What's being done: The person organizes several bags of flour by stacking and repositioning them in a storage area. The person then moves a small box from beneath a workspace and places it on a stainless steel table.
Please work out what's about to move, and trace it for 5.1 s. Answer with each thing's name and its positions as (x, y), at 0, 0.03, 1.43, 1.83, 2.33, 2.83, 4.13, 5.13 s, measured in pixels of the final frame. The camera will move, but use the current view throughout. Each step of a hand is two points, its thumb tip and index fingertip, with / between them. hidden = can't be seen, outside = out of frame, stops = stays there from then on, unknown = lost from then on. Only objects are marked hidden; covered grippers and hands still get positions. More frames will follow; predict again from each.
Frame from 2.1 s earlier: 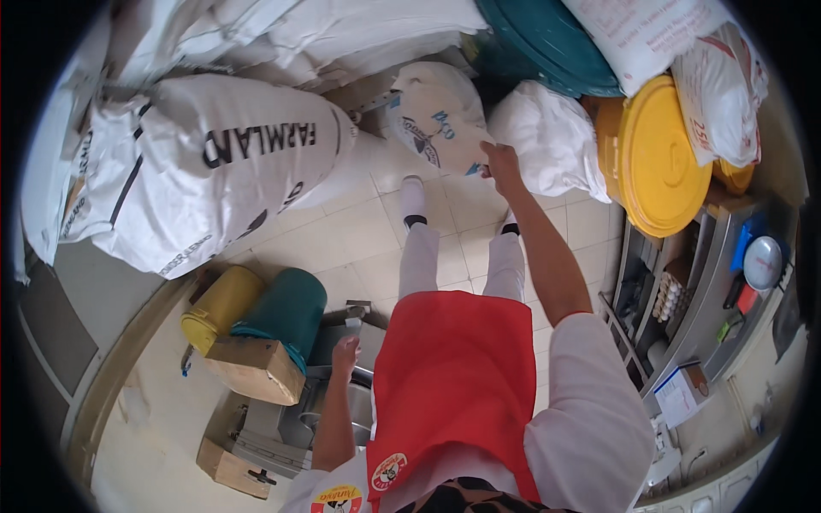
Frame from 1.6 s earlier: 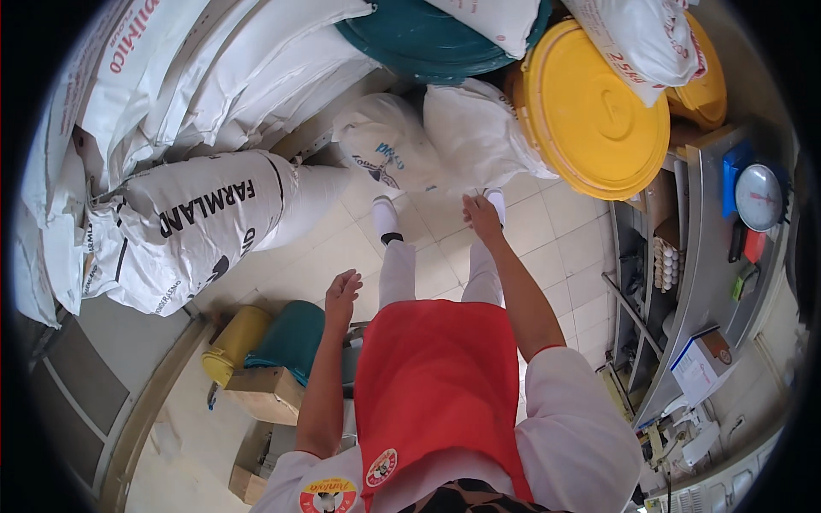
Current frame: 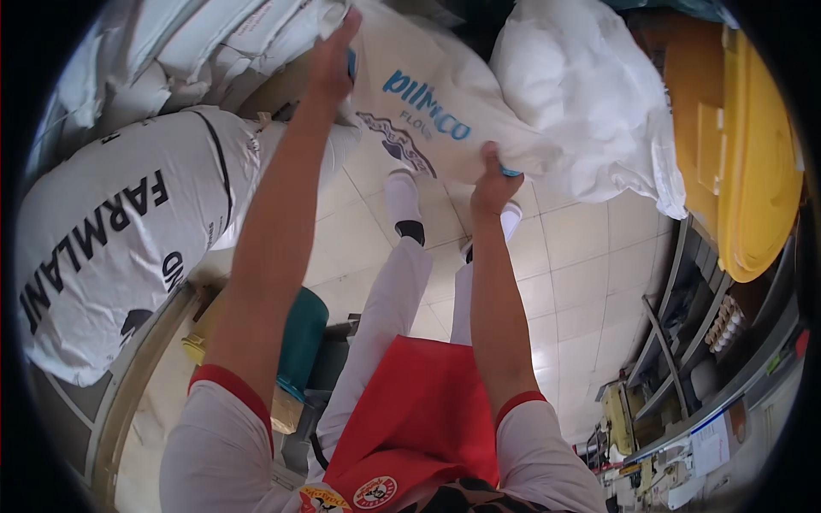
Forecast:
white flour sack with blue print: (423, 100) (426, 102) (440, 239) (416, 294) outside hidden hidden hidden
left hand: (351, 18)/(361, 16) (346, 27)/(356, 24) (415, 276)/(399, 248) (351, 278)/(372, 281) (226, 469)/(257, 437) unknown
right hand: (489, 144)/(495, 137) (506, 143)/(505, 137) (532, 245)/(535, 233) (501, 275)/(492, 265) outside/(463, 505) unknown

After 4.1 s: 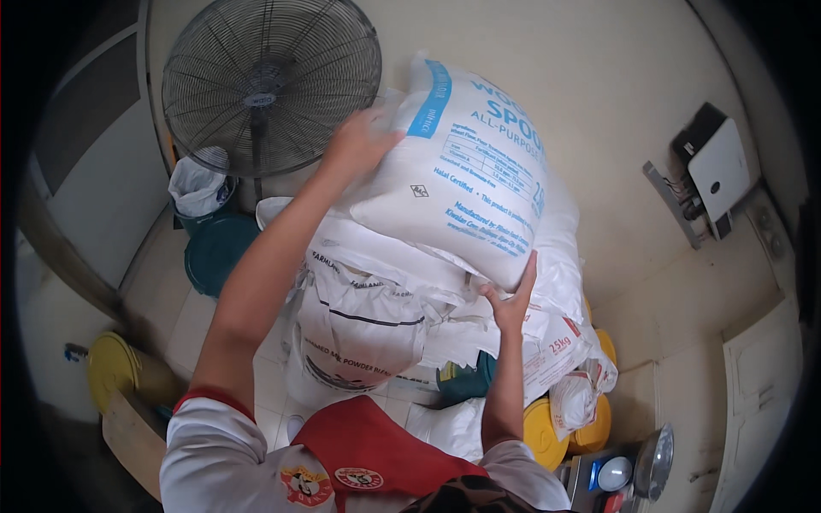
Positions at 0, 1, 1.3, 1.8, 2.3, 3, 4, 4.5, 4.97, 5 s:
white flour sack with blue print: (462, 167) (447, 109) (452, 121) (446, 131) (446, 131) (405, 107) (375, 142) stops
left hand: (401, 142)/(383, 119) (380, 93)/(359, 91) (386, 108)/(365, 103) (458, 52)/(442, 51) (407, 99)/(387, 82) (236, 311)/(233, 301) (251, 304)/(251, 303) (257, 404)/(253, 406) (290, 389)/(288, 392) (297, 378)/(296, 380)
right hand: (485, 282)/(537, 253) (490, 148)/(525, 128) (489, 189)/(514, 169) (492, 68)/(490, 62) (492, 61)/(494, 52) (434, 89)/(458, 76) (374, 506)/(383, 506) outside outside outside

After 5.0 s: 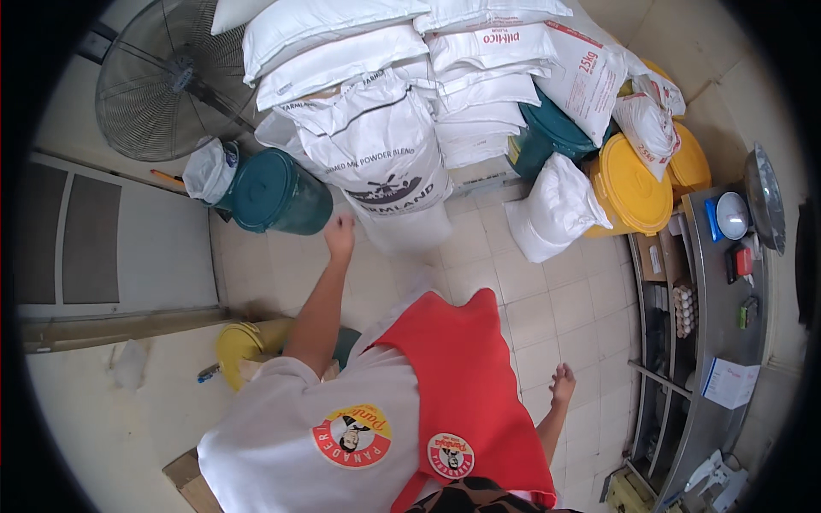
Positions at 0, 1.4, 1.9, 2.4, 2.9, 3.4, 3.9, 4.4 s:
left hand: (351, 214)/(353, 219) (381, 116)/(373, 123) (385, 104)/(364, 90) (396, 104)/(381, 96) (491, 217)/(482, 201) (536, 184)/(530, 180) (535, 189)/(535, 190) (535, 199)/(537, 195)
right hand: (559, 365)/(563, 365) (529, 240)/(537, 237) (547, 316)/(554, 319) (568, 313)/(571, 312) (594, 286)/(597, 286) (579, 233)/(588, 234) (574, 256)/(575, 255) (591, 247)/(584, 245)

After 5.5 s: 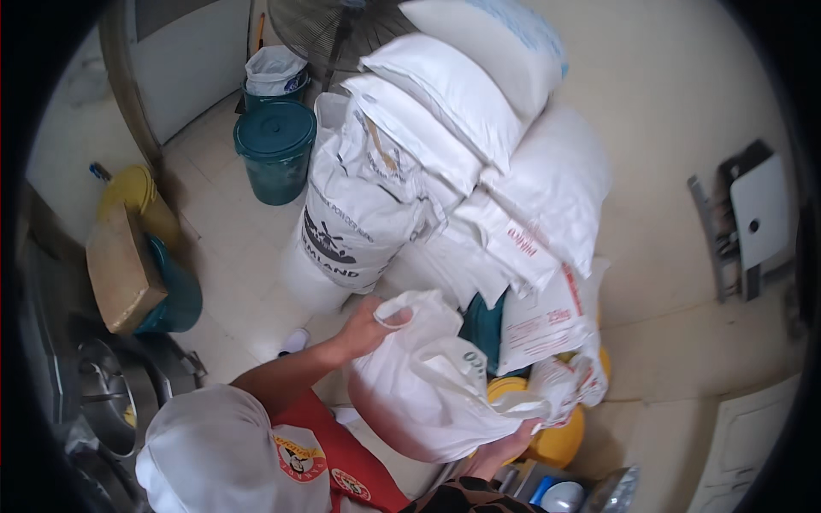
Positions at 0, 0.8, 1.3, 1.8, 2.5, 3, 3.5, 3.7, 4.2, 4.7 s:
white flour sack with green print: (430, 382) (437, 136) (440, 149) (431, 118) (426, 148) (414, 153) (404, 150) (394, 143) (385, 138) (432, 99)
left hand: (407, 313)/(409, 314) outside/(444, 0) outside/(444, 22) (379, 86)/(374, 49) (301, 165)/(303, 174) (305, 171)/(313, 176) (311, 157)/(309, 162) (310, 157)/(309, 157) (312, 157)/(317, 160) (452, 19)/outside
right hand: (540, 417)/(535, 400) (601, 99)/(592, 106) (587, 115)/(575, 121) (468, 164)/(512, 179) (407, 99)/(453, 89) (394, 89)/(439, 82) (463, 157)/(516, 168) (461, 148)/(515, 152) (452, 123)/(505, 132) (481, 59)/(520, 49)

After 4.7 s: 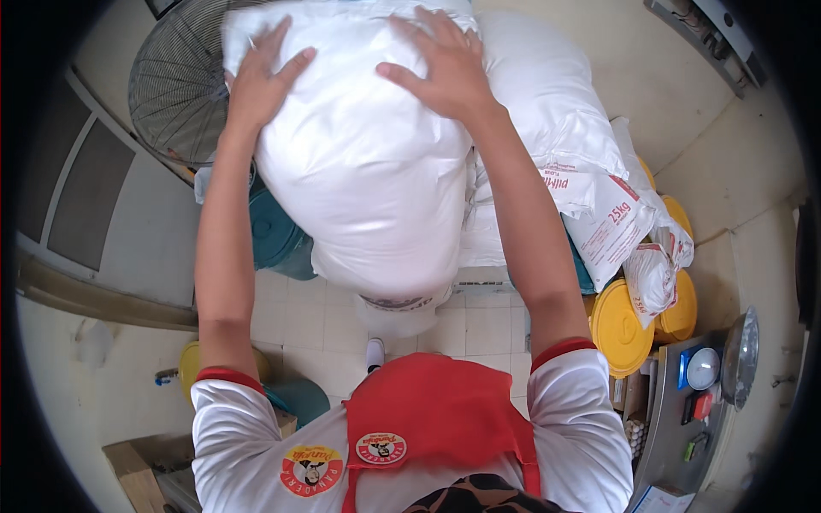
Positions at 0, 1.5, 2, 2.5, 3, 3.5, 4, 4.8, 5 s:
white flour sack with green print: (372, 147) (368, 199) (371, 226) (376, 243) (382, 201) stops
left hand: (311, 62)/(284, 35) (275, 219)/(267, 203) (307, 402)/(306, 405) (297, 391)/(300, 393) (299, 412)/(298, 418) (332, 381)/(334, 379) (368, 399)/(364, 395) (444, 345)/(441, 341) (432, 343)/(428, 340)
right hand: (381, 78)/(406, 27) (309, 91)/(333, 58) (285, 162)/(281, 125) (288, 177)/(281, 137) (419, 421)/(431, 409) (471, 496)/(473, 494) (476, 506)/(475, 504) (510, 479)/(510, 478) (503, 475)/(501, 474)

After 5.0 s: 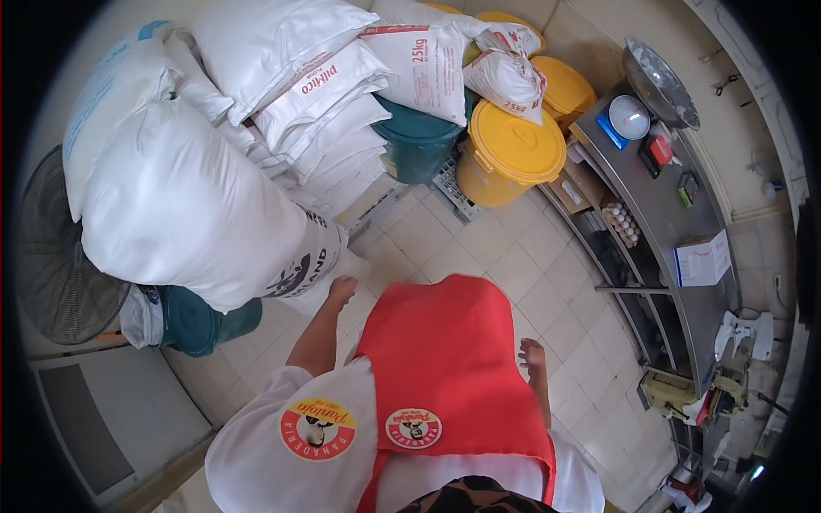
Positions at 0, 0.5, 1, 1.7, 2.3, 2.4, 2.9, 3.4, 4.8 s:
white 25kg flour sack with red stripe: (418, 68) (418, 68) (418, 68) (418, 68) (418, 68) (418, 68) (402, 51) (412, 55) (409, 65)
left hand: (357, 280)/(355, 282) (344, 301)/(342, 305) (361, 275)/(358, 279) (419, 218)/(413, 219) (417, 102)/(417, 107) (419, 118)/(420, 123) (384, 187)/(385, 193) (415, 228)/(415, 234) (459, 125)/(450, 135)
right hand: (523, 339)/(523, 339) (531, 310)/(533, 310) (537, 333)/(538, 335) (571, 319)/(567, 320) (563, 219)/(560, 229) (546, 165)/(544, 173) (440, 42)/(458, 37) (444, 37)/(446, 39) (447, 52)/(450, 55)

